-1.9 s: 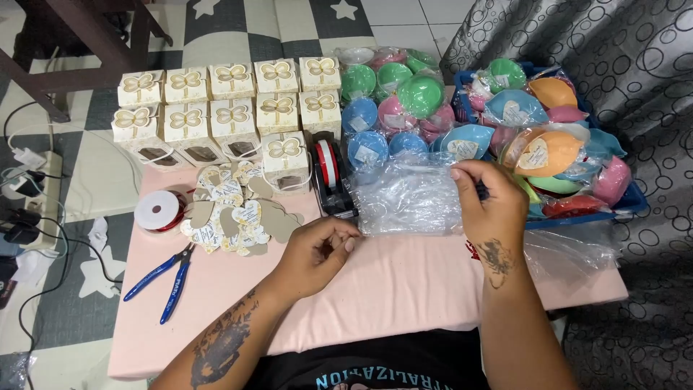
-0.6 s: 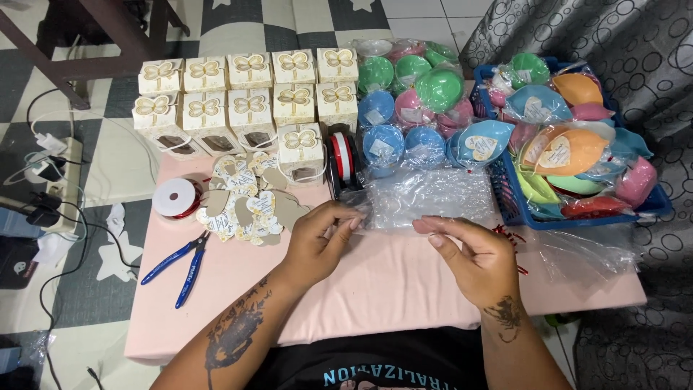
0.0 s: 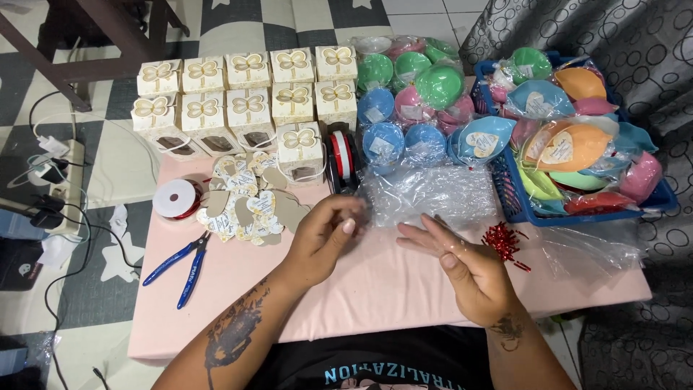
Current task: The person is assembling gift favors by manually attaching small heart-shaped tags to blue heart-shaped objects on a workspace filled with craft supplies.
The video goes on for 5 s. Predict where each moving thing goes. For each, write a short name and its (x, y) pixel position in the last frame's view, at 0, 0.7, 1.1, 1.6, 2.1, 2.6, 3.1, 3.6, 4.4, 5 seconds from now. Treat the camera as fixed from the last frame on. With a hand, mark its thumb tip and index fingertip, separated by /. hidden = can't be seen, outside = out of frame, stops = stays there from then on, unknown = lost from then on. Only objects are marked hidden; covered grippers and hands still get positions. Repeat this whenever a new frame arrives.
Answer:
clear plastic bag: (398, 225) (360, 235) (375, 237) (374, 243) (378, 250) (376, 250) (379, 245) (364, 218) (344, 200) (352, 200)
blue leaf-shaped dish: (632, 138) (632, 138) (632, 138) (632, 138) (622, 140) (643, 132) (687, 123) (554, 159) (436, 205) (432, 207)
left hand: (350, 222)/(361, 205) (346, 239)/(347, 173) (351, 222)/(374, 196) (358, 229)/(369, 229) (359, 248)/(359, 245) (358, 245)/(356, 243) (361, 244)/(358, 241) (349, 215)/(349, 216) (323, 194)/(324, 194) (334, 199)/(340, 199)
right hand: (444, 260)/(428, 220) (352, 303)/(349, 246) (380, 287)/(370, 253) (650, 159)/(646, 145) (630, 145)/(641, 142) (676, 135)/(682, 127) outside (587, 147)/(584, 146) (469, 200)/(459, 186) (468, 206)/(457, 195)

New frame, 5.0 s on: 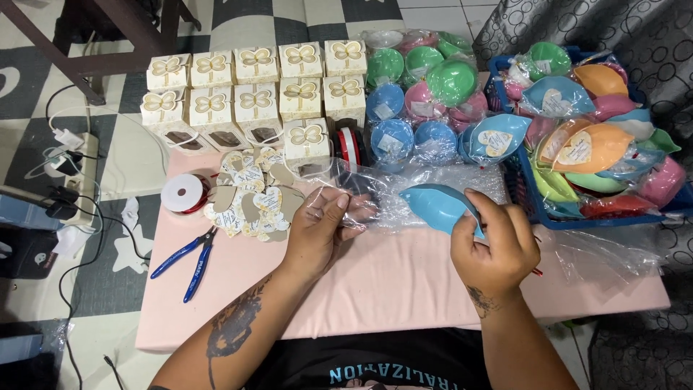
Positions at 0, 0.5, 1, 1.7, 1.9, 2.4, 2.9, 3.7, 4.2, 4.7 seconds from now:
clear plastic bag: (360, 199) (385, 211) (394, 213) (394, 206) (412, 208) (412, 216) (409, 218) (406, 223) (404, 224) (352, 179)
blue leaf-shaped dish: (442, 208) (394, 219) (402, 220) (392, 211) (409, 212) (406, 221) (402, 224) (398, 227) (395, 229) (332, 188)
left hand: (342, 197)/(348, 198) (375, 227)/(374, 199) (398, 227)/(394, 194) (411, 226)/(401, 185) (372, 215)/(403, 186) (391, 204)/(406, 182) (391, 208)/(410, 193) (390, 207)/(410, 197) (391, 206)/(407, 198) (311, 163)/(333, 152)
right hand: (480, 209)/(468, 197) (418, 213)/(434, 218) (445, 222)/(441, 208) (431, 216)/(428, 205) (450, 204)/(446, 196) (446, 215)/(446, 208) (445, 212)/(445, 207) (448, 209)/(435, 213) (439, 208)/(428, 207) (437, 208)/(431, 198)

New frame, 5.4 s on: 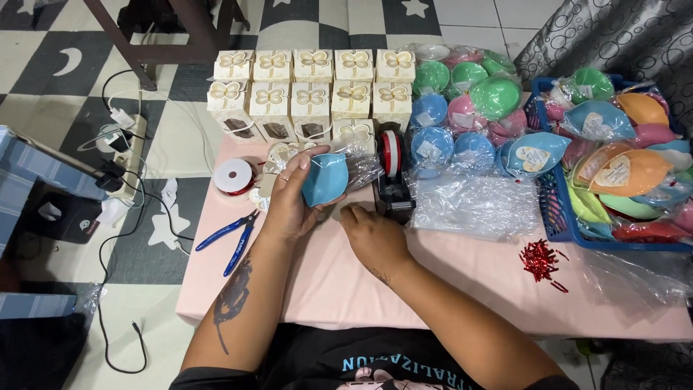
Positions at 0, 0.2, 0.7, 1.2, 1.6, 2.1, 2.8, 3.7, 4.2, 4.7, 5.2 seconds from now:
clear plastic bag: (343, 173) (349, 176) (380, 203) (392, 210) (391, 212) (404, 221) (436, 253) (427, 244) (420, 251) (420, 256) (424, 259)
blue leaf-shaped dish: (325, 179) (330, 182) (363, 204) (377, 213) (381, 214) (397, 224) (433, 267) (423, 255) (415, 261) stops
heart-shaped paper tag: hidden (344, 210) (440, 192) (418, 208) (402, 215) (391, 232) (432, 269) (422, 258) (416, 263) (408, 273) (412, 276)
left hand: (306, 159)/(325, 148) (311, 162)/(331, 150) (353, 183)/(371, 173) (374, 196)/(390, 184) (376, 200)/(392, 185) (368, 207)/(398, 192) (431, 226)/(444, 219) (423, 233)/(420, 210) (423, 225)/(426, 233) (427, 235)/(427, 239) (435, 246)/(435, 237)
right hand: (349, 222)/(348, 216) (355, 220)/(353, 216) (451, 200)/(461, 186) (431, 209)/(433, 197) (431, 208)/(423, 203) (436, 208)/(429, 204) (461, 230)/(499, 188) (444, 242)/(456, 215) (450, 242)/(455, 219) (449, 241)/(445, 234) (449, 234)/(442, 231)

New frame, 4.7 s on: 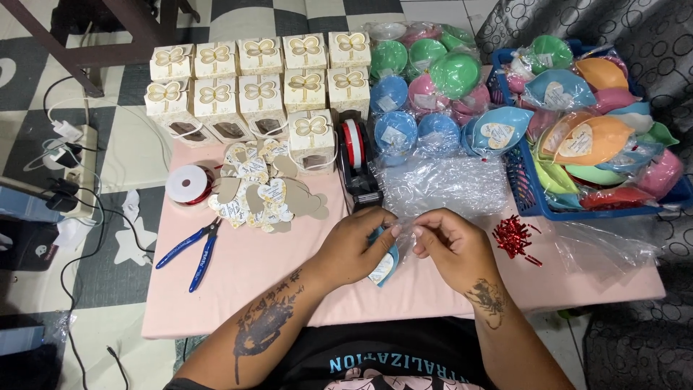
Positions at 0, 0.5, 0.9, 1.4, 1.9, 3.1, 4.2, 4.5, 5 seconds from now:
clear plastic bag: (392, 249) (395, 252) (393, 252) (392, 255) (391, 255) (390, 257) (382, 270) (388, 264) (377, 278)
blue leaf-shaped dish: (382, 258) (386, 261) (386, 262) (384, 266) (383, 267) (382, 264) (376, 277) (381, 270) (368, 286)
heart-shaped paper tag: (381, 268) (384, 271) (383, 270) (379, 275) (379, 277) (378, 275) (369, 280) (376, 279) (362, 289)
left hand: (395, 227)/(396, 230) (405, 238)/(404, 228) (399, 232)/(407, 233) (399, 233)/(410, 235) (403, 239)/(406, 241) (408, 251)/(418, 253) (403, 250)/(416, 256) (400, 256)/(415, 257) (395, 261)/(402, 272)
right hand: (420, 230)/(416, 223) (418, 223)/(411, 221) (413, 227)/(409, 222) (417, 236)/(417, 213) (419, 229)/(419, 205) (420, 234)/(406, 230) (411, 242)/(399, 246) (419, 240)/(402, 239) (408, 261)/(394, 248)

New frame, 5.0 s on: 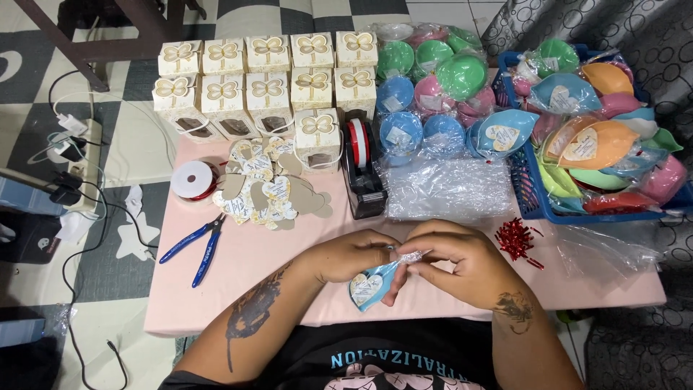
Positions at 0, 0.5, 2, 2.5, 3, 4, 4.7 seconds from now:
clear plastic bag: (381, 277) (379, 282) (415, 231) (408, 220) (390, 258) (393, 248) (389, 253)
blue leaf-shaped dish: (371, 285) (374, 287) (410, 232) (403, 217) (384, 261) (388, 251) (382, 257)
heart-shaped paper tag: (366, 287) (366, 289) hidden hidden (379, 274) hidden hidden
left hand: (398, 261)/(405, 272) (400, 267)/(404, 280) (408, 237)/(413, 217) (412, 260)/(400, 239) (413, 260)/(416, 237) (405, 244)/(409, 234) (403, 245)/(405, 249)
right hand: (412, 261)/(399, 247) (405, 257)/(399, 254) (436, 228)/(432, 225) (435, 229)/(428, 226) (420, 248)/(417, 257) (418, 238)/(415, 236) (417, 238)/(415, 244)

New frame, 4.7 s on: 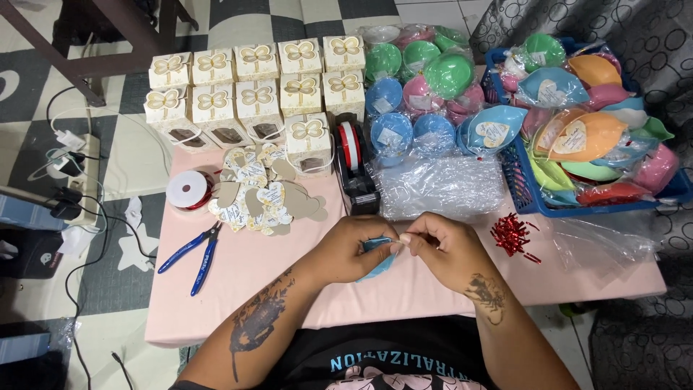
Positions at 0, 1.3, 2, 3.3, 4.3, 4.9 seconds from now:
clear plastic bag: (383, 253) (381, 261) (372, 272) (384, 244) (387, 254) (388, 257)
blue leaf-shaped dish: (377, 258) (376, 266) (368, 276) (378, 245) (381, 257) (382, 260)
right hand: (411, 237)/(409, 243) (423, 219)/(423, 247) (408, 251)/(404, 247) (408, 230)/(406, 242) (526, 243)/(521, 234) (534, 262)/(533, 258)

